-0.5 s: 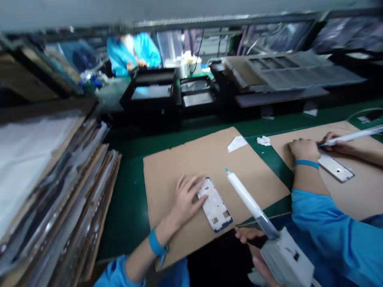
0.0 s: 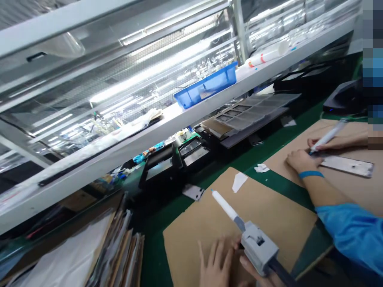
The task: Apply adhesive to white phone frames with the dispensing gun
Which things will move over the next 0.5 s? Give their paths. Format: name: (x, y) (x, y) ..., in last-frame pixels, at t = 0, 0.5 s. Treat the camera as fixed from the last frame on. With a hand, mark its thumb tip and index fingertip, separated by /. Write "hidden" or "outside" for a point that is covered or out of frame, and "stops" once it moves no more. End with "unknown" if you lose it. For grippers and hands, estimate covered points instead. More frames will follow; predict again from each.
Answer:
gray adhesive dispensing gun: (259, 246) (265, 252)
left hand: (239, 279)/(230, 243) outside
right hand: (246, 225)/(255, 214) (248, 272)/(245, 262)

